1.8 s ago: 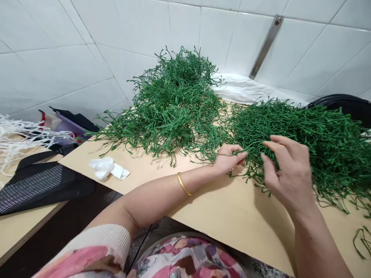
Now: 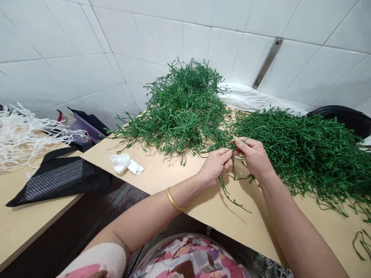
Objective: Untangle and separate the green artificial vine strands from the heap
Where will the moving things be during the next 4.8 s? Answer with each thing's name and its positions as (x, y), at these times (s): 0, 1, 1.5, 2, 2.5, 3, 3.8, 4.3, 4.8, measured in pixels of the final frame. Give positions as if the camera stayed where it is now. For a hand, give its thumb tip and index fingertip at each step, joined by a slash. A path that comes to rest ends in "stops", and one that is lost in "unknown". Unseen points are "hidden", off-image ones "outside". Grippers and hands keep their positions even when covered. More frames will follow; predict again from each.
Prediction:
small bunch of green vine strands: (226, 179) (229, 163) (233, 177) (228, 175) (225, 173) (224, 170) (225, 170) (237, 172) (230, 167)
left hand: (235, 149)/(236, 157) (242, 134)/(238, 135) (253, 156)/(249, 155) (256, 158)/(249, 157) (246, 151)/(243, 151) (244, 148)/(242, 149) (245, 147)/(242, 147) (245, 150)/(242, 149) (235, 143)/(234, 143)
right hand: (235, 139)/(234, 145) (261, 151)/(255, 150) (258, 149)/(257, 148) (261, 149)/(261, 146) (264, 161)/(255, 151) (263, 157)/(256, 152) (257, 157)/(253, 159) (252, 158)/(247, 157) (245, 165)/(242, 171)

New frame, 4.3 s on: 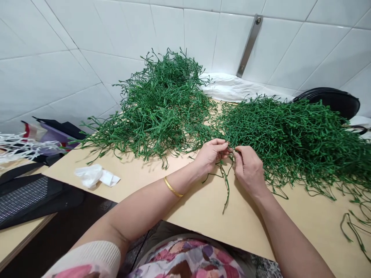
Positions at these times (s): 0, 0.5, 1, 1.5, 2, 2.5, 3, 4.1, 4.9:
small bunch of green vine strands: (223, 170) (216, 165) (221, 169) (223, 169) (223, 171) (222, 171) (218, 172) (226, 169) (220, 172)
left hand: (230, 145)/(226, 145) (220, 138)/(218, 139) (229, 144)/(225, 144) (226, 144)/(225, 143) (227, 146)/(226, 145) (227, 147)/(224, 145) (227, 146)/(224, 145) (227, 144)/(224, 142) (230, 146)/(225, 145)
right hand: (237, 154)/(233, 153) (228, 163)/(226, 170) (240, 155)/(235, 147) (237, 155)/(235, 158) (233, 157)/(229, 149) (231, 158)/(227, 152) (236, 161)/(227, 146) (228, 153)/(226, 157) (263, 147)/(262, 140)

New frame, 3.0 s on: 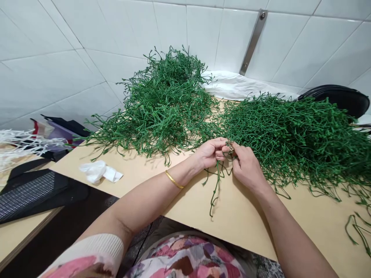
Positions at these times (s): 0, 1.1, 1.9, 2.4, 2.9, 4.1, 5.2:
small bunch of green vine strands: (219, 170) (228, 168) (221, 170) (223, 169) (215, 170) (218, 167) (218, 170)
left hand: (228, 145)/(226, 143) (229, 142)/(226, 140) (232, 144)/(227, 143) (234, 143)/(229, 146) (230, 140)/(231, 146) (231, 149)/(228, 142) (235, 151)/(231, 151)
right hand: (238, 159)/(228, 144) (230, 151)/(228, 155) (265, 146)/(264, 138) (241, 153)/(235, 146) (238, 156)/(228, 148) (247, 147)/(243, 140) (240, 150)/(239, 154)

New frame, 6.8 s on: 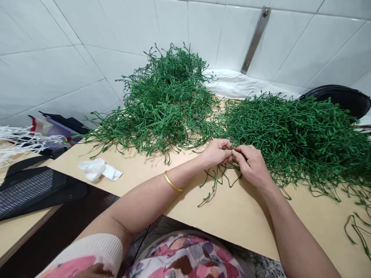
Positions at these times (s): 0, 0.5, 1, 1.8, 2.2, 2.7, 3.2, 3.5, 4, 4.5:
small bunch of green vine strands: (217, 171) (218, 170) (217, 171) (217, 169) (219, 172) (217, 171) (222, 178) (219, 169) (219, 167) (216, 167)
left hand: (233, 154)/(231, 152) (240, 153)/(231, 153) (235, 155)/(232, 157) (237, 144)/(229, 152) (237, 145)/(227, 151) (244, 148)/(232, 152) (251, 155)/(239, 159) (240, 141)/(233, 147) (240, 142)/(231, 146) (235, 144)/(228, 144)
right hand: (234, 153)/(234, 157) (239, 148)/(244, 161) (237, 149)/(241, 159) (243, 145)/(238, 147) (236, 147)/(233, 155) (240, 144)/(240, 158) (253, 150)/(253, 166) (253, 141)/(245, 145) (242, 149)/(239, 144) (243, 152)/(241, 153)

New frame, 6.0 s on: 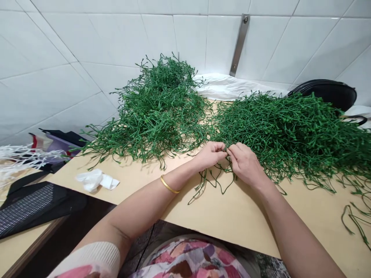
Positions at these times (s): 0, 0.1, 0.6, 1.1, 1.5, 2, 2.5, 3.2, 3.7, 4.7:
left hand: (230, 156)/(222, 156) (229, 156)/(221, 156) (230, 150)/(223, 150) (229, 146)/(216, 147) (231, 148)/(217, 151) (224, 141)/(226, 146) (226, 140)/(221, 151) (231, 146)/(232, 155) (229, 143)/(224, 147) (231, 149)/(226, 150)
right hand: (230, 152)/(230, 158) (229, 153)/(230, 158) (249, 139)/(252, 155) (229, 143)/(226, 142) (226, 145)/(227, 149) (225, 149)/(227, 156) (246, 148)/(244, 160) (259, 146)/(250, 132) (242, 149)/(235, 144) (242, 151)/(234, 145)

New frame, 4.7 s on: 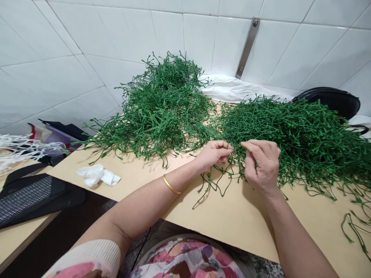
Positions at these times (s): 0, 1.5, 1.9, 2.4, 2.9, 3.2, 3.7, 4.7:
small bunch of green vine strands: (212, 173) (213, 173) (216, 174) (214, 172) (218, 173) (217, 176) (219, 174) (223, 175)
left hand: (236, 152)/(231, 152) (240, 157)/(229, 159) (241, 161)/(231, 162) (234, 145)/(231, 151) (235, 146)/(231, 148) (235, 149)/(233, 155) (235, 147)/(235, 151) (236, 154)/(231, 152)
right hand: (247, 154)/(239, 147) (238, 154)/(234, 158) (245, 148)/(245, 155) (242, 147)/(239, 149) (232, 149)/(231, 147) (234, 148)/(234, 154) (231, 149)/(233, 155) (235, 154)/(240, 152)

